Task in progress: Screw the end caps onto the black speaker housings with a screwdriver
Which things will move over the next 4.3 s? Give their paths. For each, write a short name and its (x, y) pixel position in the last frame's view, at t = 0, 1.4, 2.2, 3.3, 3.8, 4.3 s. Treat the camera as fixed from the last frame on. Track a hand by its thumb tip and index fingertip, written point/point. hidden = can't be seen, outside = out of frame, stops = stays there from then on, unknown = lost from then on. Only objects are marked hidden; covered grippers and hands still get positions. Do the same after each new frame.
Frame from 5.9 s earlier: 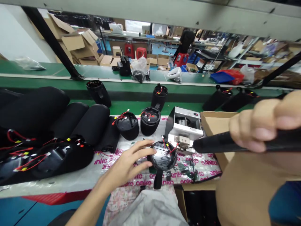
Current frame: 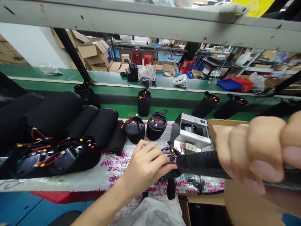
black electric screwdriver: hidden hidden (213, 167) hidden (228, 143) (231, 174)
left hand: (175, 160)/(167, 165) (176, 178)/(166, 146) (175, 178)/(166, 147) (162, 175)/(166, 164) (166, 177)/(162, 167) (168, 180)/(163, 167)

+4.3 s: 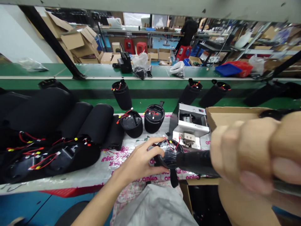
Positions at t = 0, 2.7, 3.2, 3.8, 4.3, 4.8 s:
black cylindrical speaker housing: (168, 155) (136, 87) stops
black cylindrical speaker housing: (122, 95) (112, 98) (107, 79) (162, 172) (165, 157) (176, 156)
black electric screwdriver: (235, 168) hidden hidden (296, 148) (226, 135) (282, 148)
left hand: (168, 170)/(162, 159) (124, 84)/(117, 77) (113, 88)/(99, 57) (161, 190)/(171, 146) (160, 169)/(154, 140) (171, 143)/(181, 146)

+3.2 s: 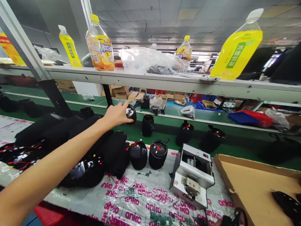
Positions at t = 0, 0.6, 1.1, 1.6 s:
black cylindrical speaker housing: (130, 114) (154, 216) (162, 199) (173, 202)
black electric screwdriver: hidden (258, 205) (214, 184) (227, 192)
left hand: (133, 121)/(130, 102) outside/(165, 182) (152, 208)/(154, 175) (168, 182)/(180, 190)

